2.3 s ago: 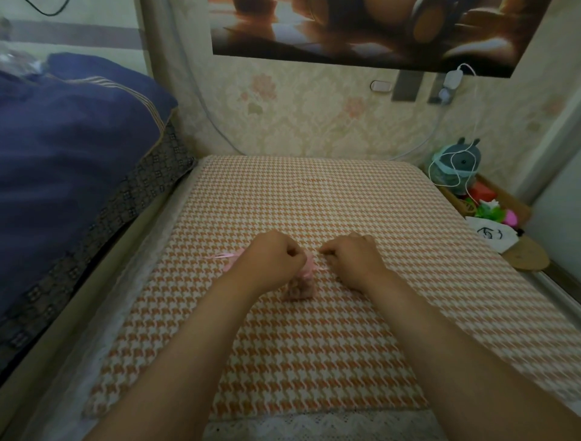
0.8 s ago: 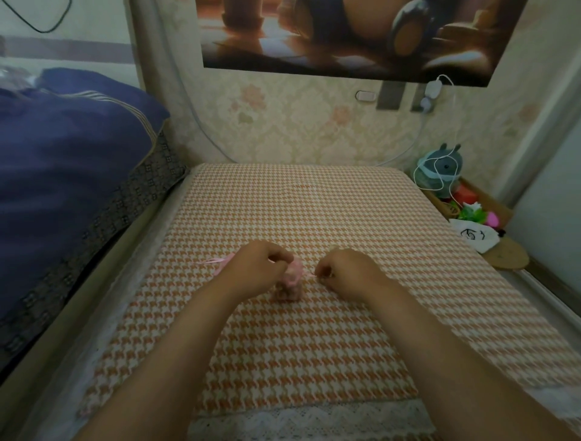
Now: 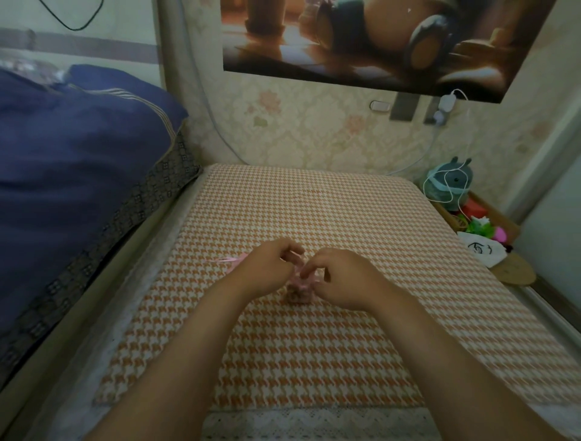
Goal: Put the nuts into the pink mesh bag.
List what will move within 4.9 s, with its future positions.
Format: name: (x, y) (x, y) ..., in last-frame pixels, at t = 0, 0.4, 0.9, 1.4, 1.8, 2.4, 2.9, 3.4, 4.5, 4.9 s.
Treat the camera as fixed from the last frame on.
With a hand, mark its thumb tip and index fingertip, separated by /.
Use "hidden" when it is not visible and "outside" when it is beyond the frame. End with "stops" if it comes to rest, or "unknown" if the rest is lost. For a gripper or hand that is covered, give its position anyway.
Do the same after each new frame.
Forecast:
pink mesh drawstring bag: (300, 286) (301, 282) (303, 284) (303, 282) (301, 285) (300, 285) (294, 278) (290, 278) (287, 302) (288, 302)
left hand: (290, 265)/(304, 251) (310, 294)/(307, 274) (313, 296)/(314, 277) (312, 283)/(308, 280) (296, 282)/(292, 276) (274, 269)/(268, 283) (254, 266)/(254, 279) (251, 262)/(258, 273) (292, 267)/(297, 281) (289, 268)/(293, 280)
right hand: (304, 279)/(299, 274) (307, 275)/(298, 268) (312, 276)/(301, 277) (314, 278)/(312, 255) (310, 279)/(307, 274) (324, 270)/(331, 280) (333, 261)/(337, 274) (334, 261)/(332, 272) (294, 260)/(287, 263) (281, 281)/(287, 280)

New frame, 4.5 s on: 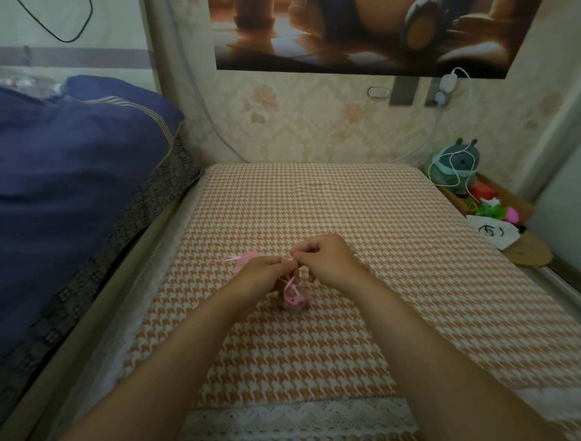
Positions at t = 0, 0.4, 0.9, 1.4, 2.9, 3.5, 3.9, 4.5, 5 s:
pink mesh drawstring bag: (292, 297) (293, 297) (292, 287) (297, 286) (302, 289) (307, 297) (311, 291) (309, 296) (308, 299)
left hand: (295, 262)/(300, 276) (291, 263)/(297, 275) (274, 260)/(279, 266) (302, 275)/(284, 285) (303, 267)/(290, 242) (310, 274)/(313, 274) (307, 274)/(307, 275) (305, 269)/(308, 264) (303, 276)/(309, 275)
right hand: (296, 255)/(289, 258) (285, 276)/(290, 275) (296, 267)/(294, 271) (315, 278)/(312, 280) (307, 272)/(297, 272) (308, 268)/(304, 267) (316, 270)/(310, 270) (308, 271)/(316, 267) (311, 277)/(310, 283)

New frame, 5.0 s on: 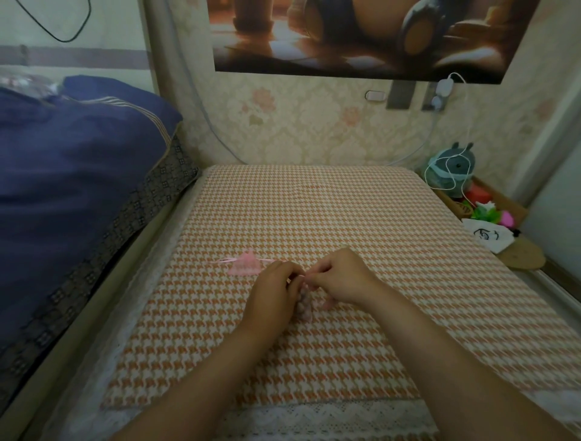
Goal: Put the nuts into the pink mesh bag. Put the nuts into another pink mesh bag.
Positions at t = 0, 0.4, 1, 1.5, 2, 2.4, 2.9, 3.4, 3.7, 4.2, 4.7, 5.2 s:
pink mesh drawstring bag: (304, 301) (314, 305) (313, 304) (309, 289) (309, 287) (295, 279) (200, 286) (205, 294) stops
pink mesh drawstring bag: (245, 265) (245, 265) (245, 265) (245, 265) (245, 265) (245, 265) (245, 265) (251, 240) (252, 244) (256, 238) (291, 262) (311, 287)
left hand: (299, 278)/(304, 278) (309, 285)/(306, 284) (296, 288)/(298, 295) (289, 279)/(291, 286) (287, 278)/(287, 284) (304, 285)/(293, 266) (216, 291)/(204, 279) (223, 248)/(217, 235) (237, 249)/(229, 217) (248, 245)/(246, 223) (276, 264)/(268, 252) (303, 275)/(306, 271)
right hand: (307, 279)/(305, 285) (314, 281)/(310, 292) (322, 292)/(323, 296) (326, 275)/(324, 280) (324, 277)/(326, 285) (307, 284)/(306, 282) (222, 294)/(212, 282) (264, 234)/(263, 234) (256, 243)/(257, 229) (270, 244)/(267, 227) (293, 254)/(295, 249) (315, 274)/(312, 277)

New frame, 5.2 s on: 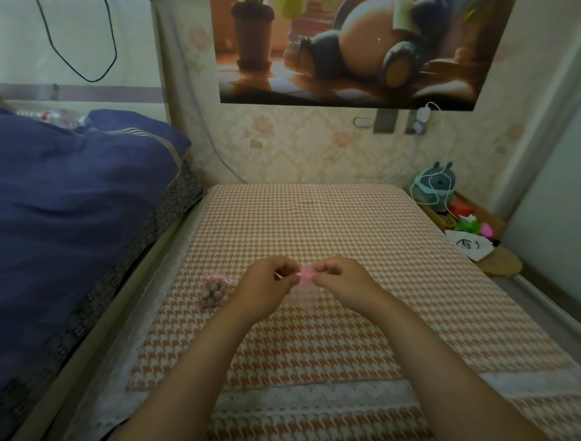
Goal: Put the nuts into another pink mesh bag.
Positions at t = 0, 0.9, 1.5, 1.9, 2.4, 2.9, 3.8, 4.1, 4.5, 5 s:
pink mesh drawstring bag: (305, 286) (308, 286) (308, 292) (312, 295) (309, 304) (312, 314) (333, 296) (328, 281) (325, 280) (332, 282)
left hand: (298, 275)/(300, 272) (299, 278)/(305, 280) (294, 277)/(300, 284) (294, 275)/(305, 274) (291, 282)/(306, 287) (306, 292)/(307, 299) (331, 272)/(318, 288) (326, 264)/(327, 270) (320, 271)/(323, 264) (329, 269)/(331, 271)
right hand: (307, 273)/(305, 276) (310, 275)/(308, 279) (310, 279)/(300, 285) (321, 276)/(310, 282) (314, 307)/(313, 297) (312, 300)/(323, 296) (352, 284)/(337, 273) (370, 276)/(360, 275) (347, 285)/(348, 284) (329, 261)/(327, 257)

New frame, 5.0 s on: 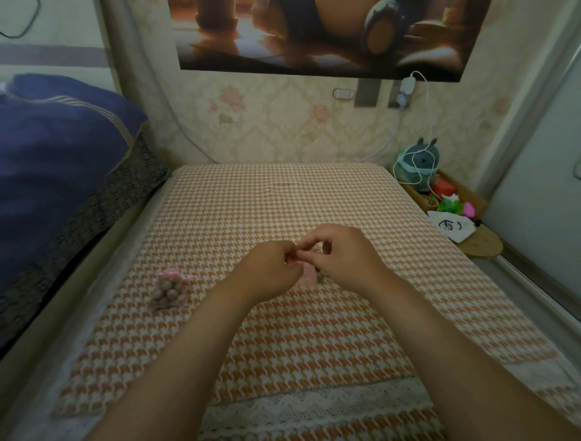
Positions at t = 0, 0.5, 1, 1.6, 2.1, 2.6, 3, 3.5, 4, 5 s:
pink mesh drawstring bag: (304, 275) (281, 277) (271, 279) (277, 278) (281, 279) (329, 277) (338, 277) stops
left hand: (299, 261)/(301, 263) (279, 252)/(279, 262) (266, 253)/(267, 262) (273, 259)/(282, 252) (276, 257)/(285, 257) (302, 254)/(313, 255) (321, 274)/(321, 278) (345, 247)/(343, 245) (327, 240)/(330, 241) (315, 258)/(313, 253)
right hand: (298, 253)/(295, 248) (311, 247)/(304, 246) (297, 262)/(292, 264) (273, 253)/(272, 248) (296, 257)/(279, 259) (349, 263)/(337, 267) (356, 262)/(344, 265) (355, 261)/(342, 264) (358, 259)/(345, 262) (353, 260)/(341, 262)

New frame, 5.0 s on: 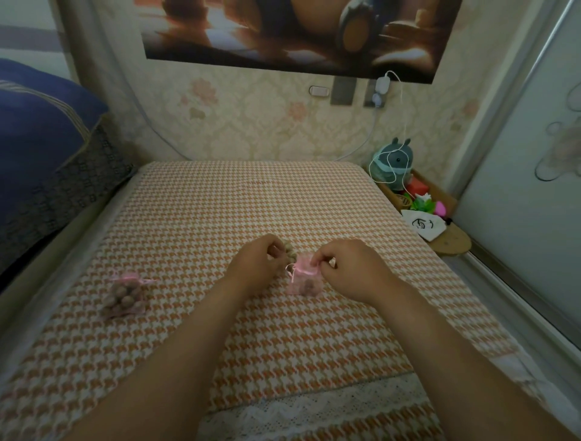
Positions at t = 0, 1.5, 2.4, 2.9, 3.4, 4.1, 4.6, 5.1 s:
pink mesh drawstring bag: (305, 276) (260, 273) (257, 274) (259, 272) stops
left hand: (286, 259)/(284, 253) (257, 248)/(246, 264) (248, 250)/(259, 246) (257, 252)/(264, 248) (255, 249)/(263, 247) (254, 249)/(262, 248) (256, 253)/(266, 249) (253, 255)/(263, 249)
right hand: (322, 261)/(311, 263) (305, 267)/(296, 262) (260, 244)/(254, 233) (294, 268)/(290, 265) (274, 241)/(274, 237) (290, 252)/(284, 252) (288, 266)/(289, 266) (282, 267)/(284, 273)

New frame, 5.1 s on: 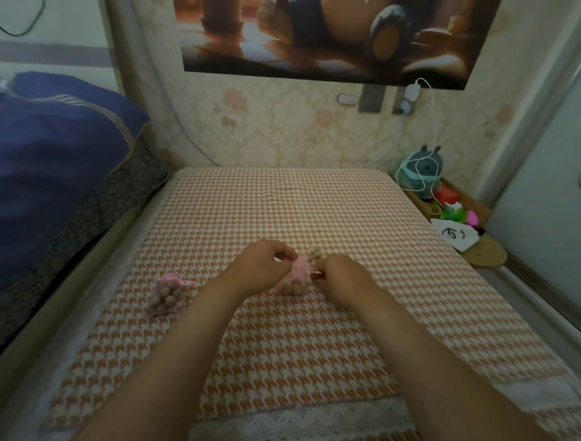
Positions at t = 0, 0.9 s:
right hand: (314, 273)/(316, 280) (308, 263)/(293, 260)

